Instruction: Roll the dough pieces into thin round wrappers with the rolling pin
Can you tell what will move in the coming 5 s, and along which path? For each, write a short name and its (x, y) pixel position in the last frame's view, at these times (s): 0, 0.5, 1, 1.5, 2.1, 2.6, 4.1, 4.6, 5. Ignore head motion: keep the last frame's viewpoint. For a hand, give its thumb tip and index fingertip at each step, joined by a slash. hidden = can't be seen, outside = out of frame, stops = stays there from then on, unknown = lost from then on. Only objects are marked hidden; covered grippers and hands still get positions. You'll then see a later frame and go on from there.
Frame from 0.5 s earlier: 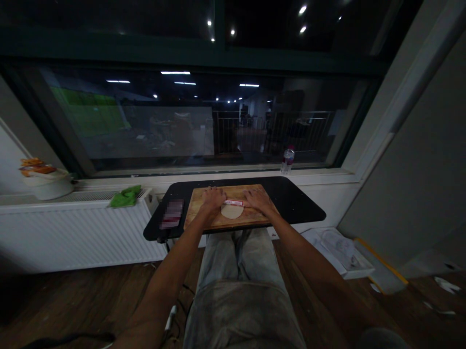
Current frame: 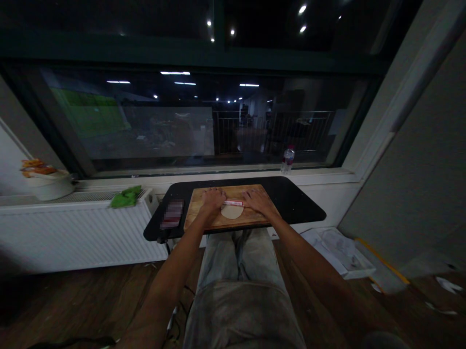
wooden rolling pin with red and white label: (234, 203) (233, 202) (235, 185) (235, 186) (235, 186) (233, 190) (233, 201) (234, 202) (233, 206)
left hand: (222, 199)/(222, 194) (217, 189)/(216, 184) (228, 196)/(227, 195) (236, 213)/(234, 188) unknown

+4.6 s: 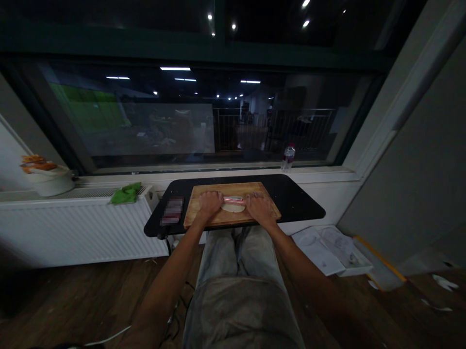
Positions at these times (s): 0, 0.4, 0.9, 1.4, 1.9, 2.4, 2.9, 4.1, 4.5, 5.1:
right hand: (248, 195)/(251, 198) (247, 201)/(251, 198) (246, 204)/(250, 198) (243, 197)/(242, 191) (241, 193)/(240, 185) (247, 199)/(243, 197) (247, 200)/(250, 195) unknown

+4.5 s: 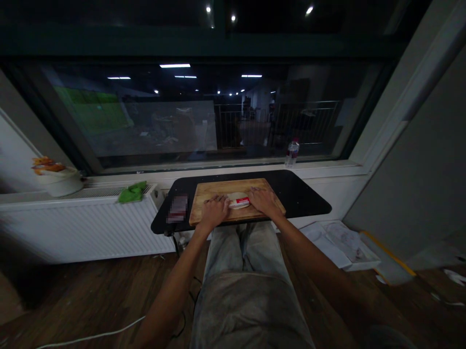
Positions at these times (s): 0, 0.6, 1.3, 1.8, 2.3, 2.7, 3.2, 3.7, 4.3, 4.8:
left hand: (227, 200)/(226, 200) (226, 195)/(224, 196) (226, 192)/(224, 194) (227, 191)/(224, 193) (226, 195)/(225, 192) (228, 195)/(225, 199) (233, 202)/(227, 198) (232, 201)/(228, 202) (231, 198)/(229, 198) (232, 202)/(232, 198)

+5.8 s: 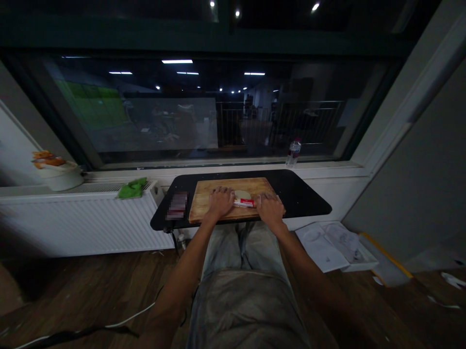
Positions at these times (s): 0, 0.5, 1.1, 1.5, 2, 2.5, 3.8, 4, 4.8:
left hand: (232, 192)/(231, 192) (236, 198)/(235, 193) (235, 203)/(235, 195) (235, 203)/(235, 195) (234, 204)/(235, 195) (234, 203)/(236, 195) (236, 204)/(236, 196) (235, 204)/(235, 195) (231, 199)/(236, 196)
right hand: (259, 196)/(260, 197) (258, 193)/(260, 198) (243, 203)/(250, 189) (241, 203)/(248, 190) (239, 204)/(248, 190) (244, 197)/(244, 193) (239, 204)/(241, 193) (240, 205)/(237, 193) (243, 206)/(239, 194)

